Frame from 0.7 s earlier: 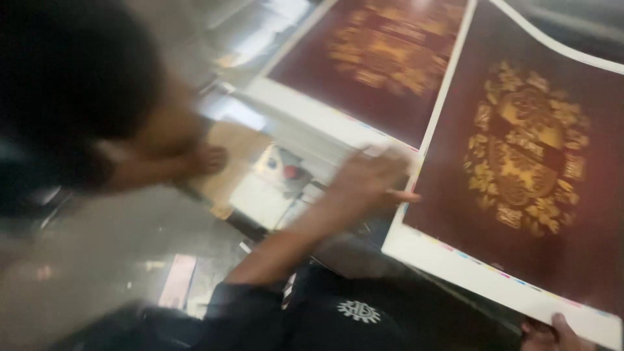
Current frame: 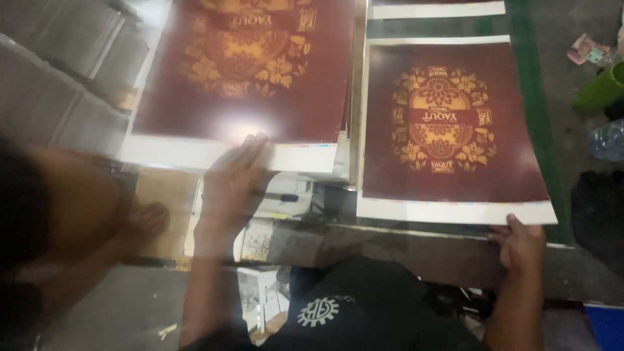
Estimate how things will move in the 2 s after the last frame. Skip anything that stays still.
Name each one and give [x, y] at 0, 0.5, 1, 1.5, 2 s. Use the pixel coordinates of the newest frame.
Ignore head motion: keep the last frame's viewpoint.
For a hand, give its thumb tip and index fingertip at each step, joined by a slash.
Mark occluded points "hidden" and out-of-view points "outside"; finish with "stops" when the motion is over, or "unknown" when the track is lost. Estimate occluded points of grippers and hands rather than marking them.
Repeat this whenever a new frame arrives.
maroon printed sheet with gold floral emblem: [441, 119] [419, 66] [419, 66] [419, 66] hidden
maroon printed sheet with gold floral emblem: [249, 34] [221, 45] [269, 40] [436, 106] [441, 114]
left hand: [265, 177]/[266, 147] [258, 170]/[261, 149] [344, 166]/[349, 143] [297, 168]/[266, 123] [257, 169]/[276, 151]
right hand: [508, 217]/[515, 208] [480, 157]/[469, 163] unknown

